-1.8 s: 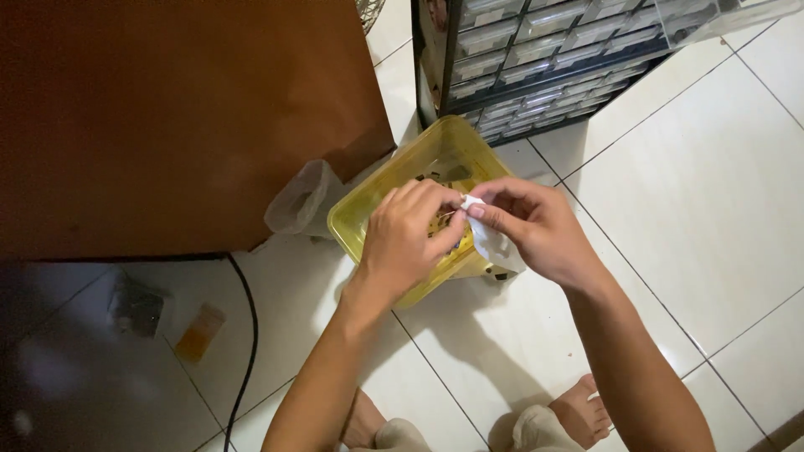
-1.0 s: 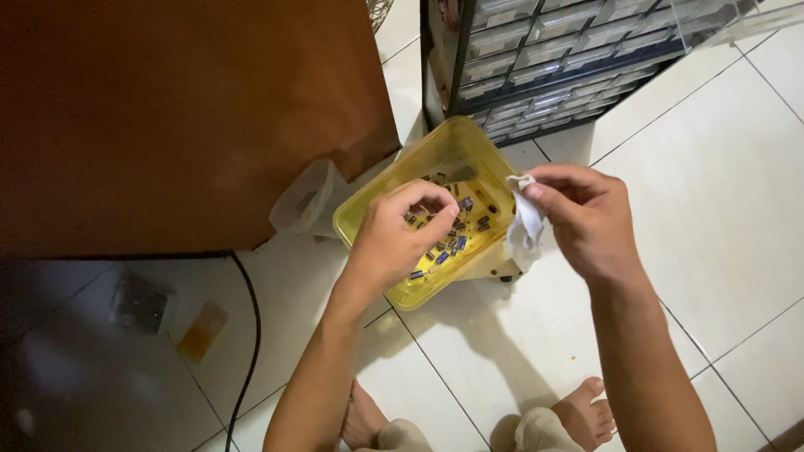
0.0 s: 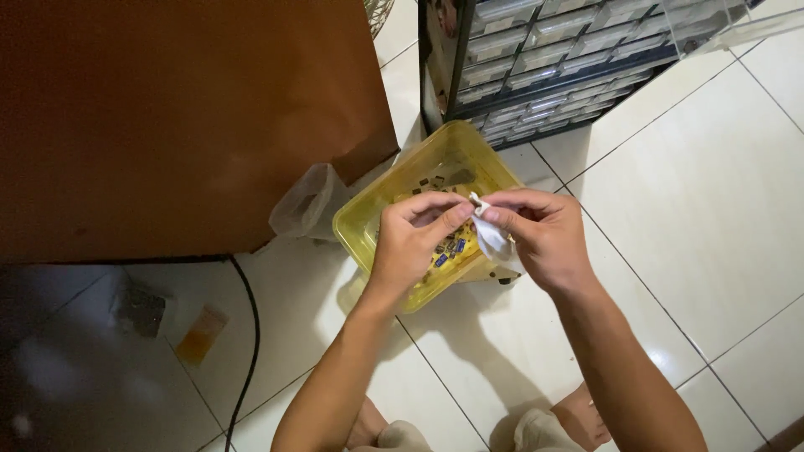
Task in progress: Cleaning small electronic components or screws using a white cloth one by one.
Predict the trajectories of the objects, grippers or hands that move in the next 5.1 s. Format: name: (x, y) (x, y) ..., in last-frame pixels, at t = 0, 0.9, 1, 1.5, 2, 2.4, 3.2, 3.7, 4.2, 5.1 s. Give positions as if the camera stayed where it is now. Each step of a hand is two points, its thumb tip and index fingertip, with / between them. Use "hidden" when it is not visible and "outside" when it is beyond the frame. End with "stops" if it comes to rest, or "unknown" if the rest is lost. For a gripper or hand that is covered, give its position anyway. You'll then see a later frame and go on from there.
white cloth: (495, 236) (490, 222) (489, 224) (489, 221) (512, 222) (482, 206) (497, 198) (505, 192) (485, 189) (561, 149)
small dark capacitor: (474, 203) (476, 197) (475, 199) (478, 205) (470, 207) (474, 220) hidden hidden hidden hidden
left hand: (475, 207)/(475, 201) (474, 207)/(474, 195) (472, 207)/(473, 197) (476, 209)/(475, 202) (468, 210)/(468, 203) (467, 223)/(474, 216) (599, 33)/(613, 23) (443, 212)/(444, 205) (405, 230)/(409, 229) (404, 232)/(407, 230)
right hand: (475, 210)/(478, 198) (480, 204)/(476, 190) (474, 211)/(473, 197) (494, 199)/(488, 183) (518, 204)/(514, 185) (498, 216)/(482, 213) (519, 200)/(508, 197) (511, 184)/(517, 175) (487, 185)/(495, 177) (586, 105)/(703, 32)

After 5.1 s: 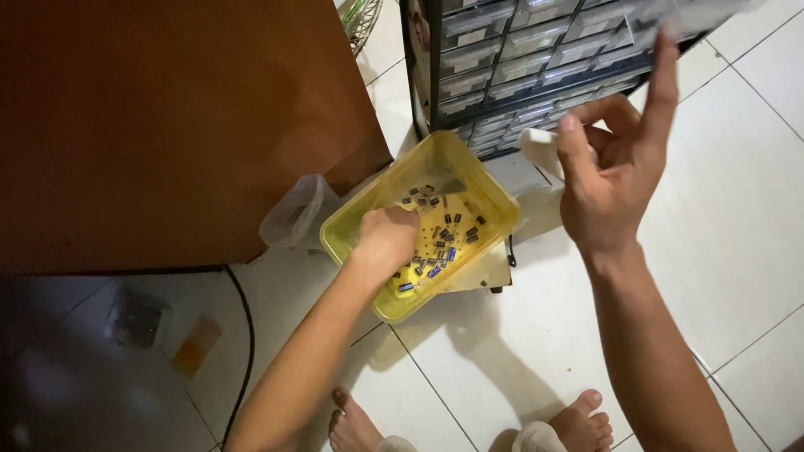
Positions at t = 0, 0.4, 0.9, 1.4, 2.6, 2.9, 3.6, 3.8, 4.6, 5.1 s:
white cloth: (543, 157) (640, 107) (637, 155) (638, 181) (663, 175) (664, 184) (596, 164) (580, 151) (474, 219) (439, 209)
clear plastic drawer: hidden hidden (662, 15) (684, 36) (665, 10) (665, 10) (665, 10) (663, 6) outside outside
clear plastic drawer: hidden hidden hidden hidden (740, 14) (739, 31) (732, 31) stops
left hand: (397, 242)/(401, 239) (393, 247)/(397, 254) (397, 234)/(398, 245) (385, 249)/(400, 242) (387, 238)/(393, 249) (390, 238)/(393, 249) (391, 237)/(396, 248) (387, 243)/(398, 247) (433, 218)/(428, 189) (436, 221)/(417, 199)
right hand: (566, 113)/(673, 41) (673, 60)/(671, 34) (703, 43)/(687, 40) (723, 78)/(712, 105) (772, 55)/(760, 24) (764, 50)/(760, 62) (609, 124)/(599, 92) (604, 102)/(662, 31) (471, 192)/(466, 177) (444, 211)/(441, 192)

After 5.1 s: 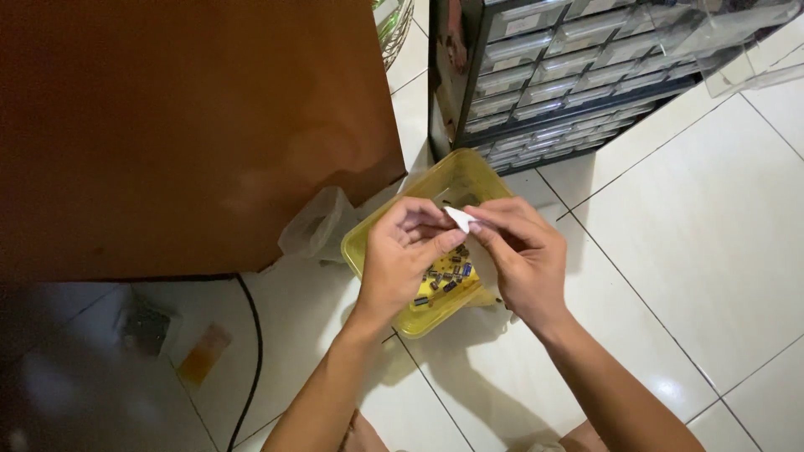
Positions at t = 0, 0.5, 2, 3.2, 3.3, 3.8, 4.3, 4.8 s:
white cloth: (465, 223) (467, 232) (607, 158) (450, 215) stops
small dark capacitor: (450, 218) (458, 219) (451, 207) (438, 213) (437, 212) (433, 208) (431, 211) hidden
clear plastic drawer: (751, 65) (751, 65) (753, 17) stops
left hand: (461, 235)/(442, 213) (472, 231)/(457, 206) (458, 221)/(454, 207) (449, 218)/(440, 207) (442, 220)/(433, 207) (438, 216)/(427, 208) (437, 218)/(423, 212) (440, 223)/(438, 215)
right hand: (469, 226)/(468, 207) (470, 235)/(469, 215) (617, 92)/(744, 44) (453, 224)/(453, 209) (452, 225)/(448, 213) (453, 212)/(449, 201) stops

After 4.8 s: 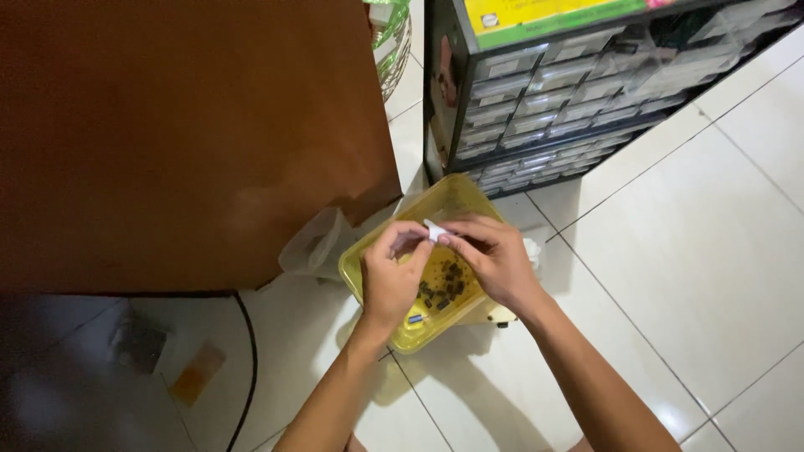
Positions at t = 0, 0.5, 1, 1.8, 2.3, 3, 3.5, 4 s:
white cloth: (437, 232) (438, 233) (441, 235) (444, 235) (456, 232) (435, 227) (450, 225) (432, 233)
left hand: (431, 242)/(429, 234) (432, 237)/(427, 225) (432, 239)/(429, 221) (433, 234)/(429, 225) (428, 230)/(425, 223) (424, 225)/(425, 216) (437, 230)/(437, 223) (420, 226)/(427, 221)
right hand: (438, 234)/(435, 223) (443, 233)/(436, 225) (445, 237)/(440, 230) (445, 236)/(436, 222) (444, 224)/(446, 213) (441, 241)/(433, 232) (459, 226)/(451, 220) (447, 244)/(434, 231)

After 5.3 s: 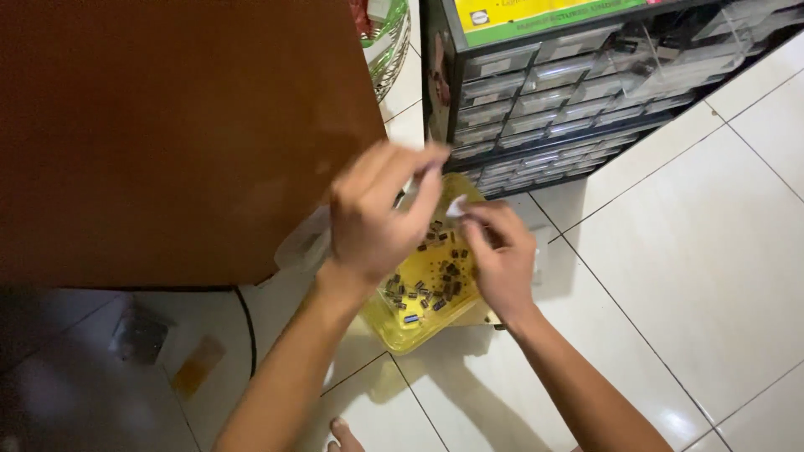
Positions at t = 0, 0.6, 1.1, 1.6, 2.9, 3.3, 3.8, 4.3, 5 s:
white cloth: (459, 208) (455, 209) (473, 218) (470, 219) (449, 243) (456, 245) (451, 244) (456, 246) (453, 251)
left hand: (430, 162)/(445, 157) (442, 286)/(435, 283) (439, 245)/(437, 232) (428, 246)/(428, 231) (439, 243)/(435, 225) (441, 239)/(442, 220) (434, 251)/(442, 235) (435, 250)/(446, 237) (437, 257)/(423, 266)
right hand: (466, 221)/(456, 216) (461, 213)/(456, 205) (470, 211)/(465, 199) (462, 212)/(461, 200) (449, 251)/(437, 233) (450, 248)/(444, 233) (452, 251)/(446, 239) (455, 255)/(452, 242) (447, 263)/(450, 251)

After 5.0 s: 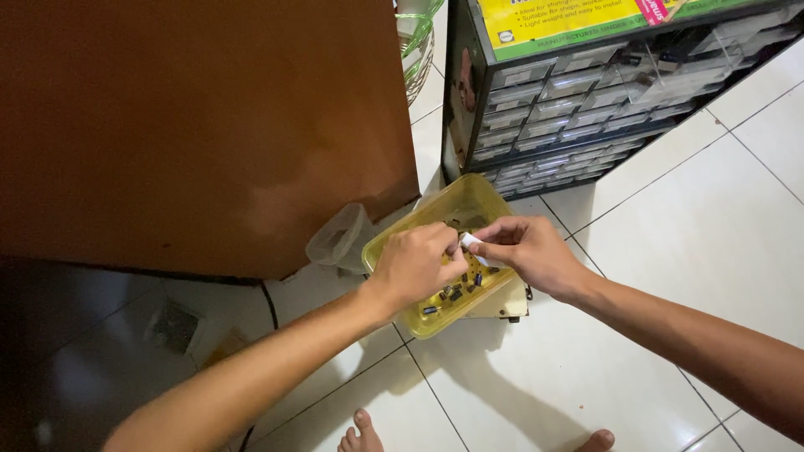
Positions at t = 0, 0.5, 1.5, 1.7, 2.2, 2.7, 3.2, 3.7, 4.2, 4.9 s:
white cloth: (474, 245) (475, 244) (499, 226) (468, 230) (486, 260) (487, 233) (485, 228) (498, 238) (500, 244) (495, 251)
small dark capacitor: (460, 241) (457, 235) (465, 231) (458, 226) (465, 231) (472, 235) (467, 215) (475, 223) (478, 220) hidden
left hand: (459, 250)/(445, 258) (457, 238)/(449, 244) (458, 237)/(460, 240) (466, 239)/(470, 243) (462, 250)/(459, 254) (465, 242)/(468, 234) (459, 219)/(462, 215) (470, 224)/(474, 218) (467, 220)/(472, 220) (466, 233)/(466, 227)
right hand: (468, 255)/(470, 245) (464, 242)/(463, 237) (493, 216)/(489, 209) (473, 232)/(467, 225) (469, 249)/(461, 248) (484, 228)/(478, 218) (482, 224)/(480, 211) (481, 216)/(470, 212) (489, 233)/(475, 211) (485, 227)/(475, 227)

